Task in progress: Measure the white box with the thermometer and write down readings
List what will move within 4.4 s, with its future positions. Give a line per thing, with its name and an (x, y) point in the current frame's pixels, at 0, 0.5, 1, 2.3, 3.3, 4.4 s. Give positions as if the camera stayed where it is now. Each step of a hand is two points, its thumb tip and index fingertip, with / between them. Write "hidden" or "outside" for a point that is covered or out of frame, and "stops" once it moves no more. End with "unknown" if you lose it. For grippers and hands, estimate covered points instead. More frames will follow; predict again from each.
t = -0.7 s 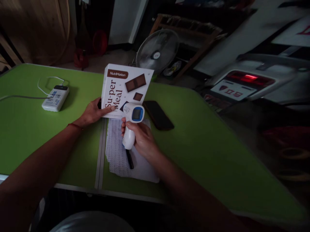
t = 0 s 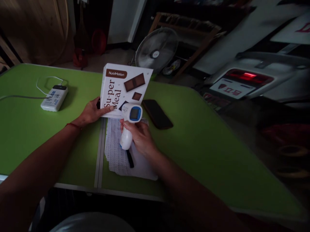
white and blue infrared thermometer: (129, 124) (130, 124) (128, 125) (144, 125) (149, 129) (149, 129)
black pen: (129, 155) (129, 155) (129, 155) (129, 155) (143, 131) (139, 132)
left hand: (115, 108)/(108, 103) (115, 108)/(109, 103) (114, 109)/(109, 103) (111, 108)/(104, 96) (115, 126)/(94, 101) (116, 127)/(96, 101)
right hand: (119, 121)/(122, 126) (120, 120)/(122, 126) (120, 122)/(120, 122) (148, 131)/(143, 126) (136, 115)/(125, 122) (121, 131)/(121, 132)

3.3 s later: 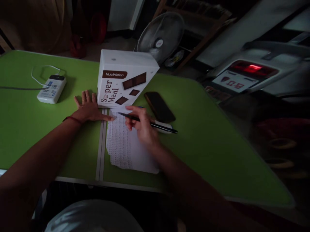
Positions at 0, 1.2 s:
right hand: (140, 106)/(127, 115) (121, 124)/(122, 125)

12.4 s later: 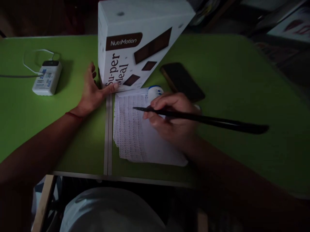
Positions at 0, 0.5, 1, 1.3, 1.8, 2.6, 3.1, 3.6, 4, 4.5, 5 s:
black pen: (196, 119) (172, 112) (165, 112) (161, 113) (165, 113) (167, 114) (143, 125) (169, 118) (168, 116) (164, 117) (164, 119)
left hand: (115, 86)/(101, 62) (109, 88)/(104, 61) unknown
right hand: (143, 113)/(147, 113) (134, 111)/(137, 112) (132, 112)/(130, 111) (130, 112)/(129, 112) (132, 112)/(130, 112) (135, 113)/(132, 114) (135, 113)/(125, 111) (135, 113)/(135, 113) (135, 114)/(135, 116) (133, 114)/(134, 117) (133, 115)/(133, 118)

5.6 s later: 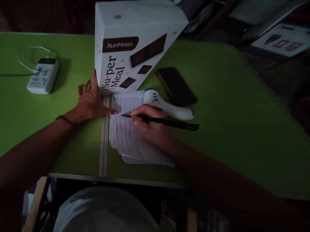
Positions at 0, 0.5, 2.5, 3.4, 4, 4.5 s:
white and blue infrared thermometer: (165, 106) (165, 106) hidden (142, 110) stops
black pen: (160, 121) (147, 127) (128, 137) stops
left hand: (117, 116)/(102, 72) (117, 116)/(101, 73) (118, 89)/(111, 82) (119, 91)/(115, 83) stops

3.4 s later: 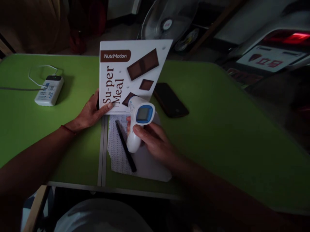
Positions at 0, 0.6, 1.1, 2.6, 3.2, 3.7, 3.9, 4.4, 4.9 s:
white and blue infrared thermometer: (138, 122) (139, 122) (139, 122) (141, 121) (141, 121) (150, 127) (155, 124) (166, 120) (166, 120)
black pen: (126, 146) (126, 146) (126, 146) (126, 146) (126, 146) (126, 146) (126, 146) (126, 146) (138, 131)
left hand: (117, 105)/(114, 97) (117, 106)/(115, 97) (118, 105)/(114, 98) (117, 108)/(112, 96) (115, 107)/(111, 94) (115, 109)/(108, 89) (113, 111)/(106, 86) (116, 116)/(109, 92) (116, 124)/(107, 89)
right hand: (129, 124)/(131, 133) (130, 125)/(130, 131) (129, 125)/(126, 127) (130, 124)/(131, 125) (129, 124)/(132, 124) (145, 136)/(143, 123) (154, 131)/(150, 120) (130, 135)/(123, 128) (134, 131)/(129, 120)

